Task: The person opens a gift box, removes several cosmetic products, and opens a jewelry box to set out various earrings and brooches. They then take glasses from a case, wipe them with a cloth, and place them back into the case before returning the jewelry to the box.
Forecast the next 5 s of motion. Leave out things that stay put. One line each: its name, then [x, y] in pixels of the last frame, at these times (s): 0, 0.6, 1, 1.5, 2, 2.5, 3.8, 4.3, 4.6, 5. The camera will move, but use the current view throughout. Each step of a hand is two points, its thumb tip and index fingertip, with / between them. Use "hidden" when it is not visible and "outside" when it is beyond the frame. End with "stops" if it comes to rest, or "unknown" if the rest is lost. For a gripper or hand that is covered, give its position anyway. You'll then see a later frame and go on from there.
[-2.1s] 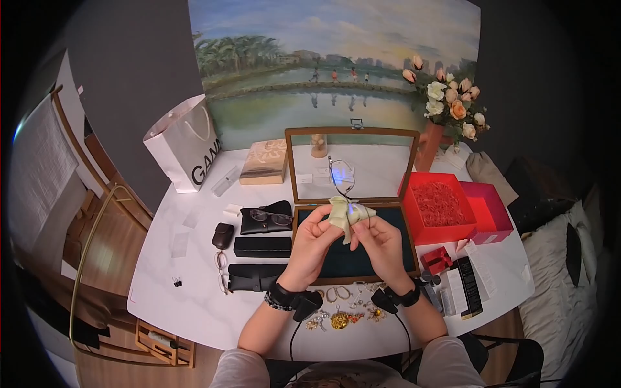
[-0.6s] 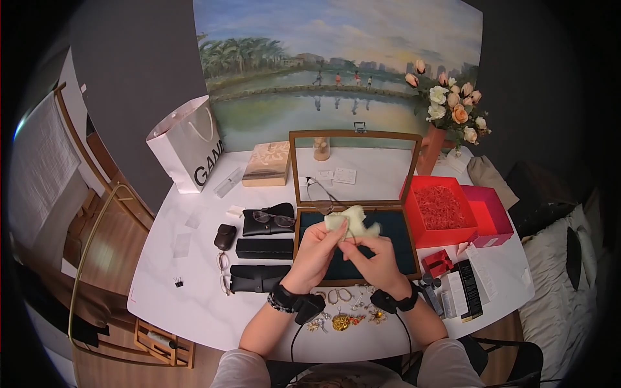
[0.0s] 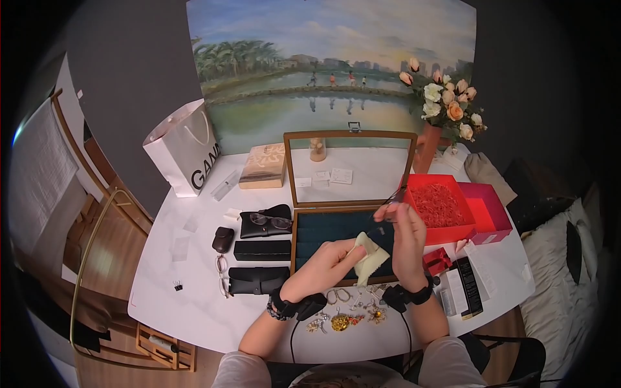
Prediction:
thin black-framed eyeglasses: [390, 209] [383, 212] [369, 222] [368, 229] [359, 235] [357, 233] [358, 233] [359, 236] [357, 238] [352, 242]
pale yellow cleaning cloth: [369, 257] [368, 255] [365, 255] [356, 249] [349, 251] [353, 250] [353, 234] [347, 234] [341, 236] [338, 236]
left hand: [365, 250]/[364, 256] [363, 248]/[364, 256] [361, 245]/[372, 247] [357, 240]/[369, 244] [351, 236]/[360, 237] [350, 232]/[365, 235] [346, 229]/[353, 222] [345, 229]/[345, 223] [342, 228]/[339, 225] [337, 224]/[334, 222]
right hand: [401, 207]/[382, 213] [398, 206]/[378, 212] [377, 218]/[361, 223] [375, 221]/[360, 229] [366, 224]/[350, 227] [368, 221]/[349, 225] [366, 225]/[355, 220] [369, 223]/[357, 220] [366, 227]/[352, 225] [355, 233]/[345, 230]

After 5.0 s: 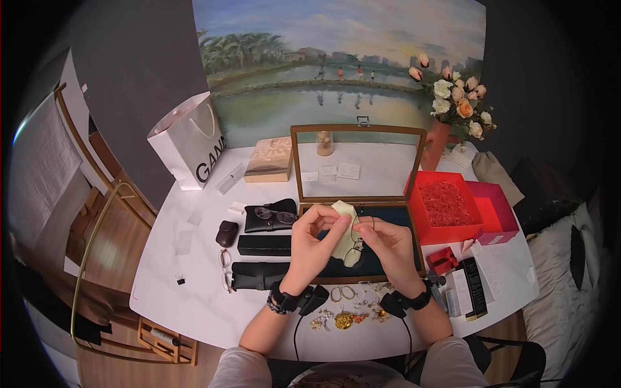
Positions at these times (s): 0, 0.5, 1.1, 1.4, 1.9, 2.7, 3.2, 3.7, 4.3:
thin black-framed eyeglasses: [360, 239] [358, 239] [362, 238] [367, 233] [366, 230] [366, 229] [366, 222] [372, 221] [360, 221]
pale yellow cleaning cloth: [345, 233] [342, 231] [346, 230] [346, 227] [357, 234] [363, 237] [348, 223] stops
left hand: [345, 220]/[341, 218] [334, 214]/[334, 211] [337, 213]/[340, 202] [342, 215]/[347, 208] [335, 220]/[352, 224] [359, 230]/[367, 233] [344, 215]/[352, 217] [349, 220]/[353, 223] [343, 223]/[350, 206]
right hand: [363, 230]/[353, 227] [362, 229]/[352, 225] [367, 226]/[358, 223] [372, 224]/[363, 219] [375, 219]/[363, 215] [371, 226]/[367, 224] [372, 220]/[366, 224] [379, 217]/[369, 209] [369, 221]/[369, 222]

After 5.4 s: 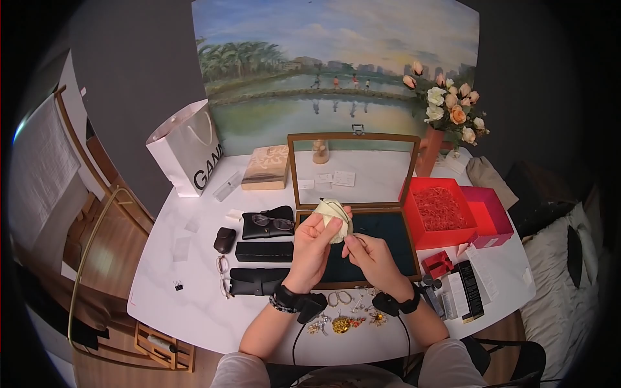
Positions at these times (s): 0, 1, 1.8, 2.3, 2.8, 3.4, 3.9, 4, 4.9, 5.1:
thin black-framed eyeglasses: [341, 226] [334, 231] [328, 257] [361, 233] [392, 215] [412, 214] [388, 217] stops
pale yellow cleaning cloth: [333, 220] [327, 224] [305, 224] [351, 241] [368, 254] [375, 264] [375, 259] [373, 253] [370, 245] [366, 240]
left hand: [334, 216]/[341, 208] [316, 214]/[332, 202] [289, 203]/[310, 192] [353, 233]/[363, 225] [369, 255]/[373, 254] [375, 264]/[375, 263] [373, 252]/[376, 262] [370, 247]/[378, 258] [363, 243]/[370, 235] [359, 236]/[362, 223]
right hand: [347, 239]/[345, 254] [340, 243]/[345, 237] [338, 279]/[341, 272] [369, 230]/[373, 231] [402, 203]/[400, 205] [417, 201]/[405, 195] [387, 211]/[382, 208] [385, 215]/[381, 212] stops

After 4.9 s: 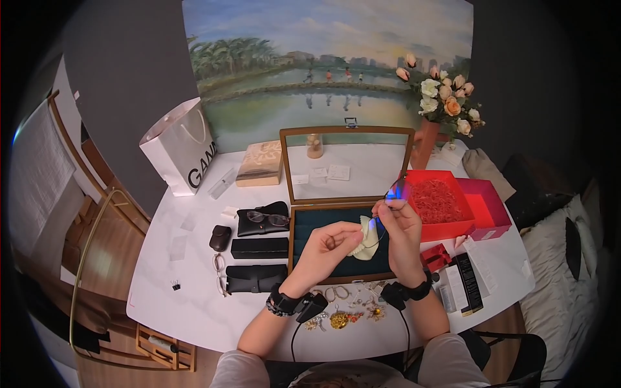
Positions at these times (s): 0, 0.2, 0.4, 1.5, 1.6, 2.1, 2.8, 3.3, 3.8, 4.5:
thin black-framed eyeglasses: [382, 209] [382, 209] [383, 208] [375, 217] [375, 218] [375, 217] [365, 226] [357, 231] stops
pale yellow cleaning cloth: [365, 239] [360, 234] [362, 229] [359, 246] [356, 245] [355, 250] [350, 241] [347, 235] [350, 252] [347, 246]
left hand: [357, 237]/[365, 229] [353, 230]/[356, 217] [350, 227]/[349, 206] [363, 234]/[370, 236] [363, 236]/[368, 242] [362, 237]/[373, 246] [353, 227]/[364, 227] [345, 223]/[350, 221] [355, 234]/[371, 227] [349, 226]/[356, 228]
right hand: [381, 209]/[381, 203] [380, 210]/[379, 204] [383, 209]/[384, 203] [365, 220]/[363, 219] [365, 220]/[363, 219] [380, 208]/[365, 220] [369, 219]/[359, 218] [360, 224]/[352, 223] [361, 225]/[355, 222] [361, 224]/[359, 223]

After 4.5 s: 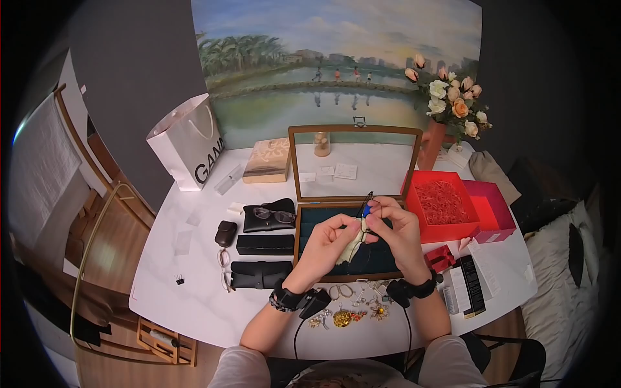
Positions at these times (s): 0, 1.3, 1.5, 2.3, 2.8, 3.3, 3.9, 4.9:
thin black-framed eyeglasses: [364, 228] [361, 229] [361, 226] [352, 220] [362, 232] [354, 243] [370, 238] [357, 224]
pale yellow cleaning cloth: [353, 243] [353, 233] [350, 228] [360, 221] [366, 227] [354, 237] [409, 213] [351, 230]
left hand: [356, 224]/[363, 226] [354, 222]/[363, 214] [355, 222]/[360, 214] [350, 217]/[358, 205] [372, 239]/[369, 205] [341, 211]/[364, 213] [356, 221]/[372, 234] [365, 236]/[363, 229]
right hand: [368, 222]/[366, 221] [364, 219]/[358, 214] [369, 215]/[370, 211] [364, 221]/[368, 214] [367, 220]/[361, 227] [355, 236]/[351, 227] [410, 199]/[402, 188] [362, 225]/[363, 219]

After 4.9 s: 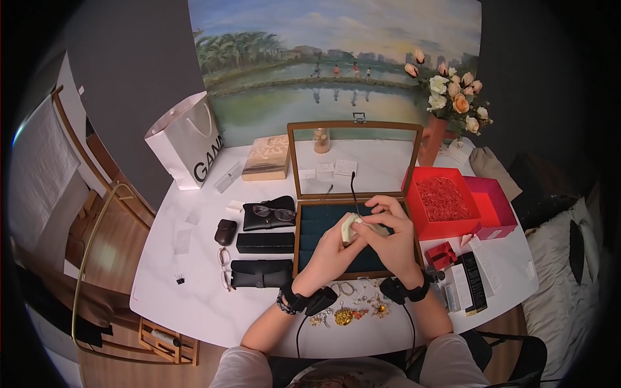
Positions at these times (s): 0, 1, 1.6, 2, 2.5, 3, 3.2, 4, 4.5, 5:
thin black-framed eyeglasses: [358, 221] [355, 213] [348, 221] [355, 223] [344, 239] [358, 230] [365, 231] [423, 219] [442, 223] [388, 217]
pale yellow cleaning cloth: [351, 228] [353, 223] [340, 223] [342, 223] [301, 203] [333, 212] [320, 207] [376, 268] [330, 211] [353, 236]
left hand: [366, 233]/[364, 227] [357, 222]/[358, 200] [343, 211]/[347, 205] [355, 220]/[356, 214] [312, 194]/[318, 187] [336, 206]/[343, 204] [318, 201]/[323, 199] [375, 271]/[380, 264] [332, 220]/[336, 215] [342, 239]/[354, 243]
right hand: [363, 223]/[364, 216] [361, 222]/[355, 214] [353, 231]/[351, 222] [354, 233]/[356, 225] [341, 255]/[345, 247] [366, 221]/[362, 217] [371, 220]/[365, 219] [437, 184]/[425, 184] [452, 185]/[442, 185] [428, 187]/[416, 184]

